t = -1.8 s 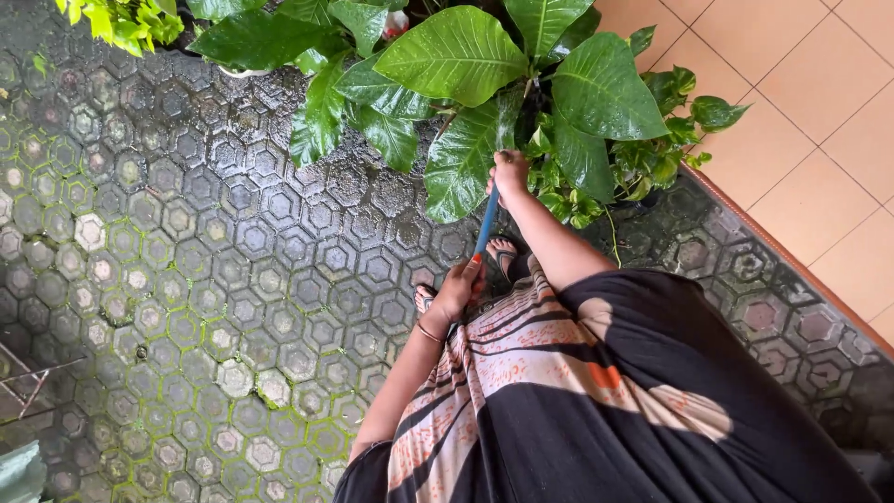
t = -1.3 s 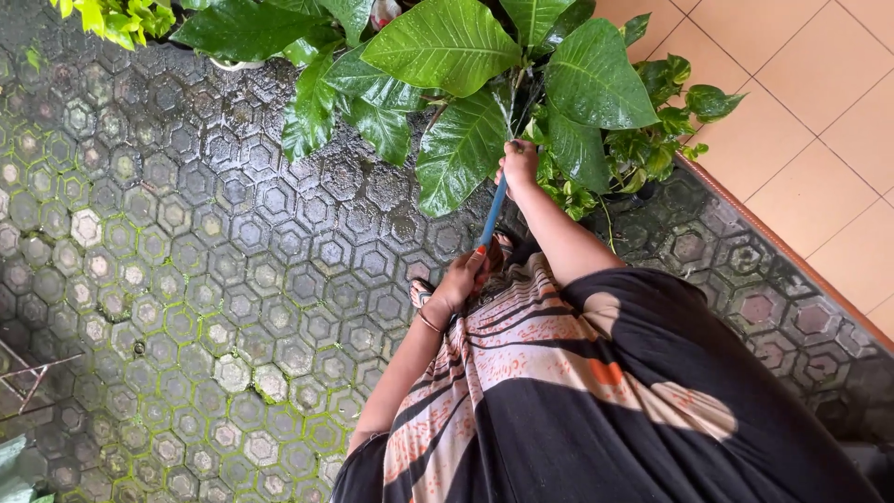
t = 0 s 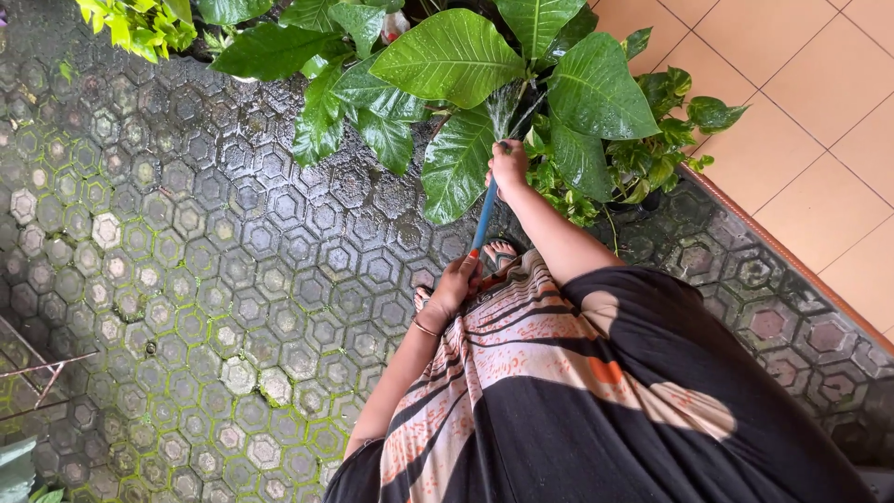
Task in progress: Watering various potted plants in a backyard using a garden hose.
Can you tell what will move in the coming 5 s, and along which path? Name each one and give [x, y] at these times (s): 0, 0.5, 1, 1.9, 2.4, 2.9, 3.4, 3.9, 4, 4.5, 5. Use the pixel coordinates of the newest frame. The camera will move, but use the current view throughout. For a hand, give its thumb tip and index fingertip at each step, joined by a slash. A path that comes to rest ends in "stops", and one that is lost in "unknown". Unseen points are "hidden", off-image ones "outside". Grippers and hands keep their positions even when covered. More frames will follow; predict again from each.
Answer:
blue garden hose: [485, 215] [492, 217] [503, 218] [516, 220] [511, 223] [522, 213] [527, 213] [499, 212] [492, 212] [490, 206] [481, 199]
left hand: [474, 251]/[482, 273] [481, 251]/[488, 272] [488, 251]/[493, 274] [496, 252]/[499, 275] [494, 251]/[498, 277] [504, 246]/[506, 271] [507, 246]/[508, 270] [485, 247]/[491, 271] [480, 248]/[487, 271] [477, 243]/[485, 265] [471, 238]/[480, 261]
right hand: [498, 142]/[500, 143] [508, 148]/[509, 150] [524, 151]/[526, 152] [542, 158]/[543, 159] [540, 159]/[540, 162] [559, 141]/[562, 141] [566, 140]/[570, 139] [522, 135]/[525, 134] [513, 137]/[515, 136] [508, 132]/[511, 132] [490, 125]/[493, 125]

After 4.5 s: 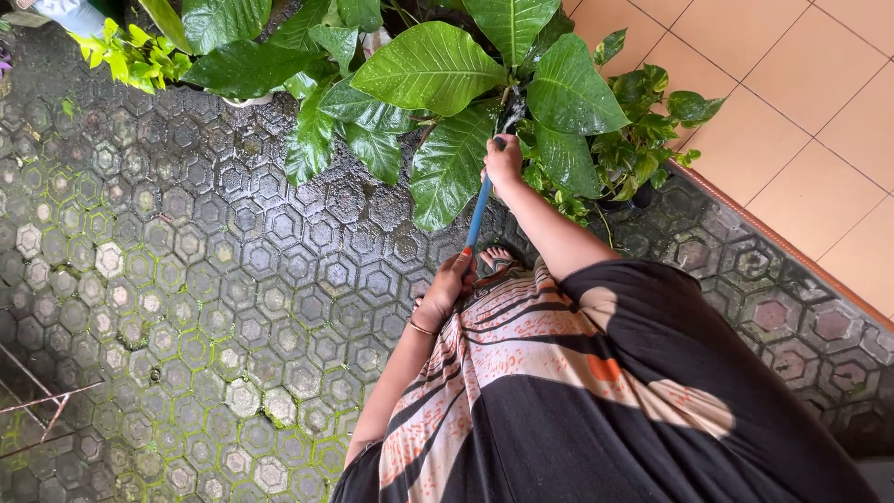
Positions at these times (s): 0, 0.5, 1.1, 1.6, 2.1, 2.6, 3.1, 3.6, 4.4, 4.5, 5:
blue garden hose: [479, 211] [470, 205] [465, 199] [469, 201] [453, 205] [393, 189] [333, 178] [327, 169] [335, 154] stops
left hand: [467, 247]/[476, 269] [461, 243]/[471, 265] [458, 238]/[468, 259] [462, 242]/[471, 264] [455, 252]/[469, 271] [398, 239]/[412, 259] [333, 227]/[346, 247] [319, 213]/[329, 234] [328, 201]/[340, 221] stops
right hand: [492, 139]/[496, 138] [475, 133]/[478, 133] [468, 127]/[473, 127] [476, 129]/[480, 129] [440, 126]/[444, 124] [374, 106]/[378, 101] [320, 97]/[326, 94] [327, 90]/[336, 88] [332, 77]/[340, 77] stops

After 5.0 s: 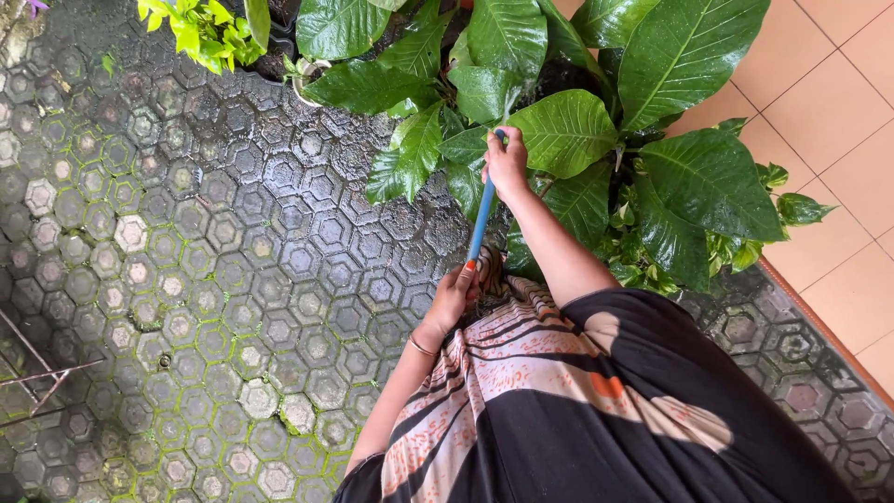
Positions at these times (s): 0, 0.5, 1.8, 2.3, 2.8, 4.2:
blue garden hose: [483, 215] [491, 215] [490, 216] [474, 214] [468, 213] [463, 217]
right hand: [493, 133]/[496, 131] [504, 136]/[507, 134] [502, 134]/[505, 131] [469, 122]/[470, 113] [461, 121]/[461, 113] [457, 124]/[458, 117]

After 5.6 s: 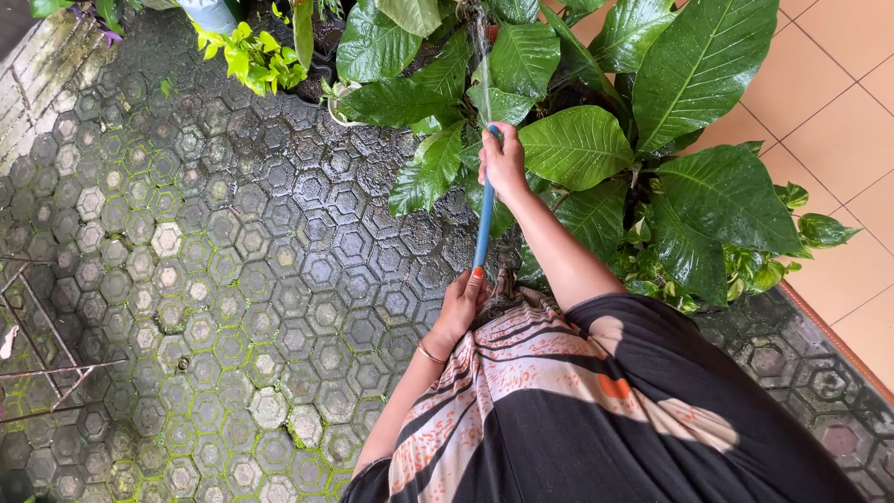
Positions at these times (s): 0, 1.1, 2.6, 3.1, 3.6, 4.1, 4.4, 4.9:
blue garden hose: [485, 219] [479, 212] [471, 195] [494, 194] [498, 203] stops
left hand: [479, 269]/[487, 291] [476, 265]/[482, 288] [469, 251]/[481, 271] [492, 248]/[500, 270] [497, 255]/[504, 278] stops
right hand: [487, 132]/[488, 128] [479, 119]/[479, 113] [461, 99]/[460, 91] [487, 93]/[485, 86] [491, 105]/[489, 100] [490, 101]/[486, 94] [490, 103]/[488, 95] [480, 102]/[477, 92]

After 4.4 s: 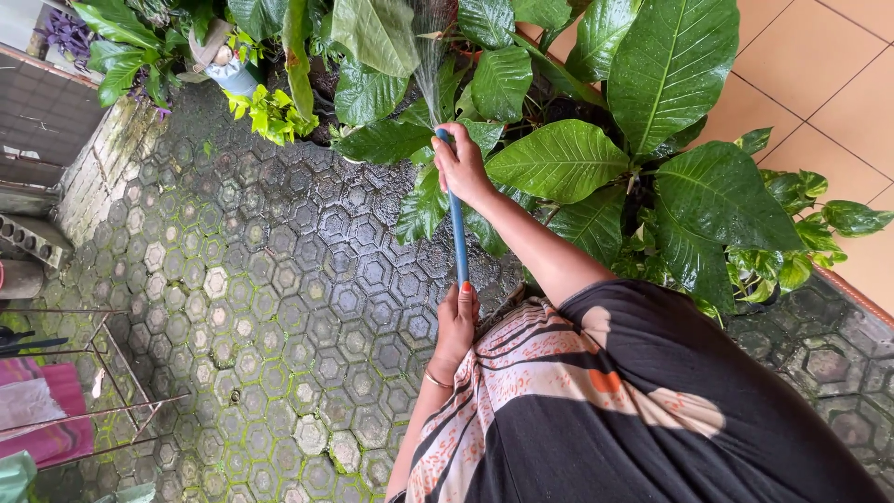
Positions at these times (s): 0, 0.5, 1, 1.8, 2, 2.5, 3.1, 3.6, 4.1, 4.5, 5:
blue garden hose: [458, 232] [452, 232] [455, 232] [474, 238] [474, 237] [475, 237] [474, 235] [478, 234] [474, 234] [471, 235] [457, 244]
right hand: [436, 140]/[436, 133] [426, 142]/[425, 132] [428, 142]/[429, 133] [461, 161]/[463, 158] [458, 157]/[462, 154] [461, 156]/[464, 155] [460, 155]/[463, 152] [465, 154]/[467, 153] [456, 153]/[459, 151] [449, 157]/[452, 152] [429, 165]/[432, 160]

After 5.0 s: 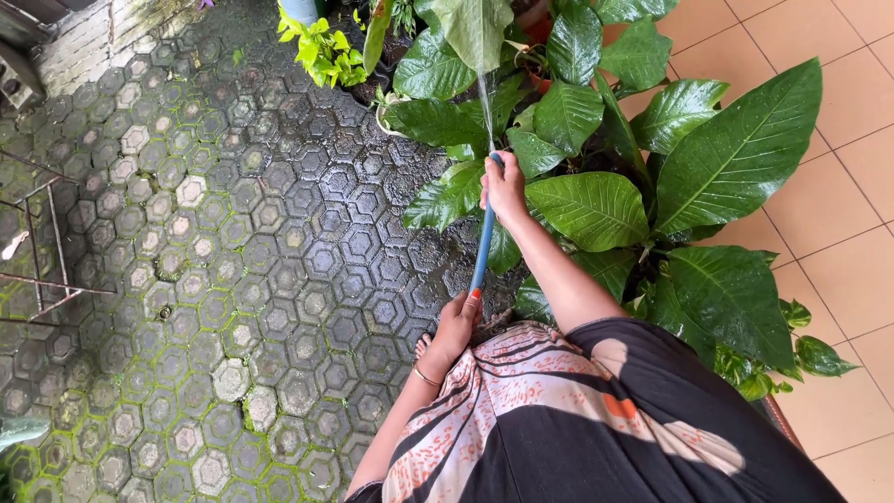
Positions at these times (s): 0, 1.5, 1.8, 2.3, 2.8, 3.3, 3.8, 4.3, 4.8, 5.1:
blue garden hose: [485, 243] [411, 241] [409, 244] [417, 244] [399, 241] [377, 242] [341, 245] [338, 213] [328, 173] [318, 173]
left hand: [477, 292]/[483, 314] [397, 289]/[402, 311] [395, 292]/[401, 313] [401, 291]/[408, 313] [393, 288]/[399, 308] [378, 288]/[385, 308] [336, 289]/[344, 309] [330, 254]/[336, 273] [317, 209]/[324, 229] [308, 211]/[314, 230]
right hand: [490, 159]/[493, 156] [420, 167]/[428, 164] [416, 168]/[423, 165] [427, 174]/[435, 172] [395, 164]/[401, 160] [365, 166]/[369, 161] [332, 168]/[343, 165] [337, 143]/[346, 142] [332, 107]/[341, 108] [323, 104]/[332, 104]

